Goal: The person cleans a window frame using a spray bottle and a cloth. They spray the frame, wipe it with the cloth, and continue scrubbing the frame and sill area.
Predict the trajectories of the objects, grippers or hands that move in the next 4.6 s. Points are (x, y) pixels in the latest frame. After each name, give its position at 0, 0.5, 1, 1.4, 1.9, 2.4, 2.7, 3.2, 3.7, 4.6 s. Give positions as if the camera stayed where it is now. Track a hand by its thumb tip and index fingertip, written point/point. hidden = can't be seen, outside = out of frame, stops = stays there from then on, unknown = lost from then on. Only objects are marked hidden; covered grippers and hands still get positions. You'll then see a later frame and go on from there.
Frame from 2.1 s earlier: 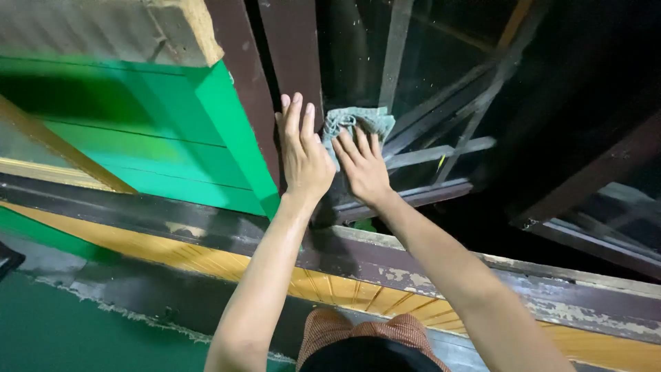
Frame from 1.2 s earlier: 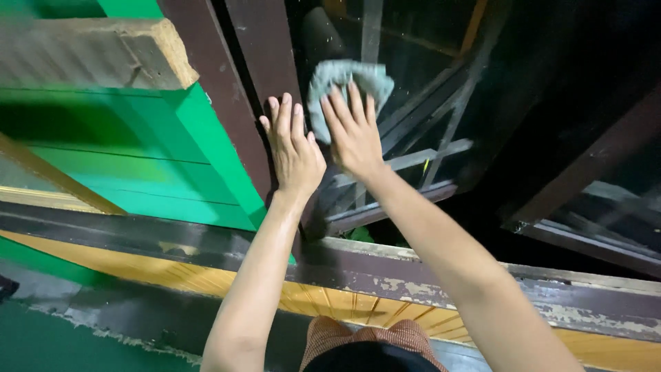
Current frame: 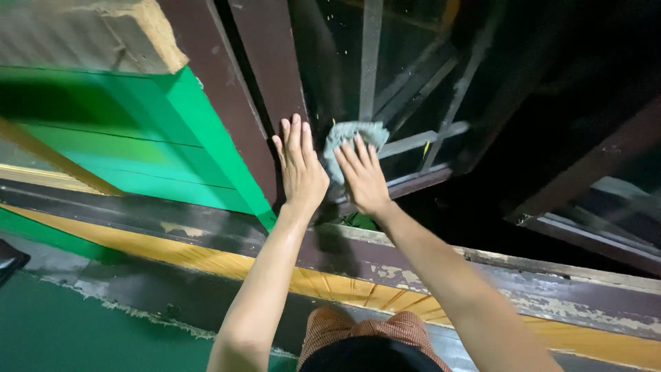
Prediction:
grey-green cloth: (353, 143) (360, 249) (373, 255) stops
left hand: (308, 149)/(305, 124) (349, 193)/(353, 168) (385, 237)/(388, 218) (426, 235)/(438, 223) (481, 253)/(483, 258) (581, 305)/(589, 307) (627, 326)/(634, 329) outside outside outside
right hand: (344, 177)/(335, 148) (377, 269)/(357, 259) (402, 245)/(396, 227) (449, 242)/(448, 223) (513, 268)/(516, 254) (633, 331)/(631, 319) outside outside outside outside

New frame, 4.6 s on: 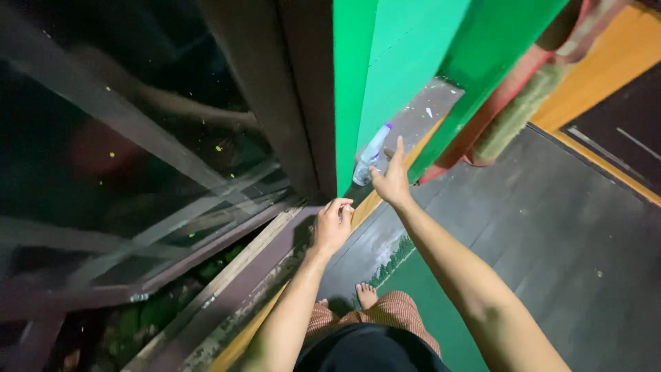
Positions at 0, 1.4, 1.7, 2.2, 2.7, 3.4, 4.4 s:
clear spray bottle with purple nozzle: (370, 157) (314, 236) (258, 282) (203, 336) (170, 364) (134, 371) outside
left hand: (346, 207)/(352, 203) (275, 270)/(279, 263) (209, 335)/(213, 326) outside outside outside outside
right hand: (370, 169)/(401, 137) (293, 247)/(299, 221) (233, 305)/(230, 282) outside/(157, 355) outside outside outside

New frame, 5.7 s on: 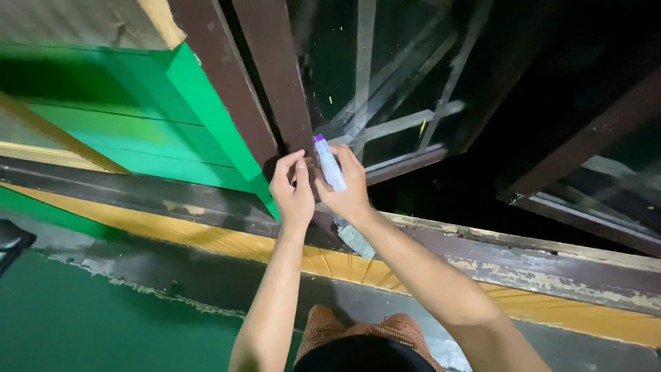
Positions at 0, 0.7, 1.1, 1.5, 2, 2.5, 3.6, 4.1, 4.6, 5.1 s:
clear spray bottle with purple nozzle: (332, 176) (313, 186) (313, 186) (322, 212) (334, 236) (352, 240) (276, 236) (242, 218) (241, 198) (240, 196)
left hand: (299, 161)/(302, 151) (277, 171)/(280, 159) (265, 171)/(270, 161) (272, 185)/(276, 177) (286, 207)/(291, 200) (312, 216)/(316, 208) (280, 247)/(260, 234) (249, 222)/(225, 215) (246, 201)/(225, 193) (246, 205)/(222, 194)
right hand: (316, 169)/(321, 151) (293, 186)/(295, 166) (295, 186)/(302, 172) (310, 211)/(310, 193) (321, 236)/(325, 222) (339, 236)/(345, 220) (283, 219)/(278, 215) (285, 198)/(277, 211) (298, 194)/(289, 207) (317, 198)/(311, 211)

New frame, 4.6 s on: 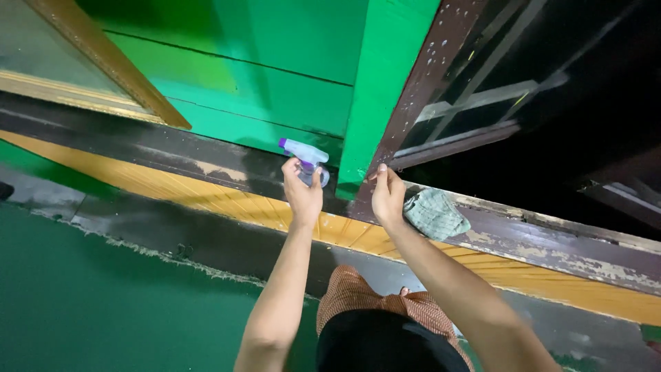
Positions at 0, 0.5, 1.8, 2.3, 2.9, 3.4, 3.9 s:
grey-green cloth: (436, 213) (436, 213) (461, 85) (461, 31) (440, 77) outside (448, 63)
clear spray bottle with purple nozzle: (308, 165) (315, 163) (323, 163) stops
left hand: (320, 170)/(298, 159) (322, 175)/(300, 160) (438, 161)/(439, 135) (449, 153)/(454, 125) (414, 95)/(404, 64) (412, 100)/(406, 68) (422, 96)/(416, 60)
right hand: (383, 165)/(370, 180) (403, 172)/(391, 185) (452, 119)/(472, 101) (435, 68)/(438, 42) (411, 118)/(423, 89) (463, 33)/outside (420, 101)/(427, 67)

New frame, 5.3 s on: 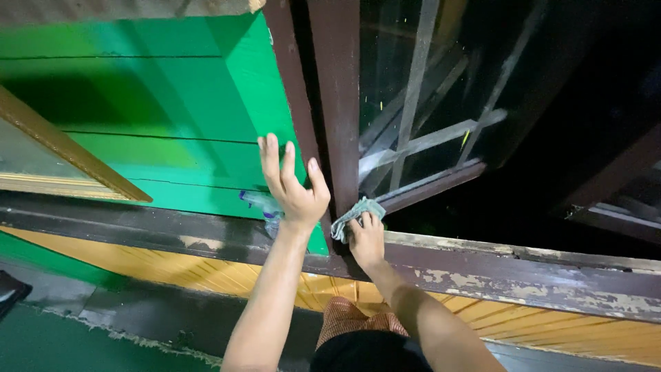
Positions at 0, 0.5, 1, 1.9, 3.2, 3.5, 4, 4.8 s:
grey-green cloth: (357, 217) (358, 219) (347, 112) (352, 149) (316, 153) (328, 229) (325, 215) (373, 197)
left hand: (311, 159)/(291, 143) (316, 173)/(297, 155) (313, 183)/(298, 163) (305, 183)/(296, 166) (238, 197)/(257, 155) (241, 203)/(259, 159) (236, 207)/(258, 161) (327, 199)/(320, 181)
right hand: (353, 235)/(352, 227) (354, 234)/(353, 229) (335, 140)/(331, 124) (347, 168)/(348, 156) (303, 182)/(313, 147) (323, 248)/(328, 220) (315, 234)/(334, 197) (378, 205)/(380, 188)

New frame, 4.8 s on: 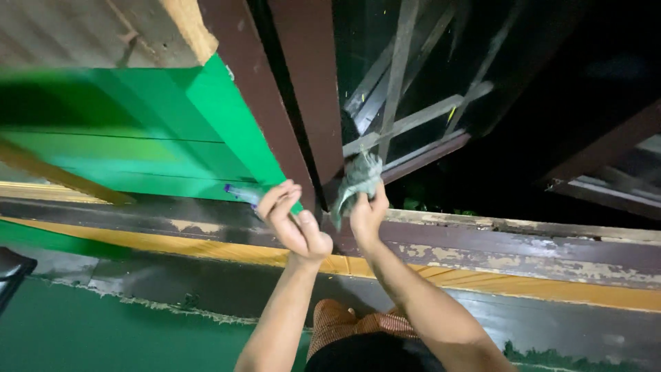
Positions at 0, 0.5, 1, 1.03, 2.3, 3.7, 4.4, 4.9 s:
grey-green cloth: (357, 183) (364, 83) (387, 57) (389, 59) (416, 110) (415, 76) (410, 86) (402, 64)
brown-framed glass window sash: (413, 77) (413, 77) (413, 77) (413, 77) (400, 56) (464, 54) (483, 29) (483, 29)
left hand: (305, 212)/(298, 193) (339, 151)/(343, 135) (353, 128)/(346, 115) (352, 127)/(346, 114) (372, 209)/(371, 189) (374, 225)/(371, 195) (367, 166)/(357, 154) (346, 136)/(332, 124)
right hand: (362, 191)/(364, 174) (354, 127)/(345, 90) (380, 95)/(362, 65) (382, 96)/(364, 67) (423, 141)/(405, 114) (408, 104)/(383, 91) (400, 114)/(376, 102) (390, 96)/(366, 82)

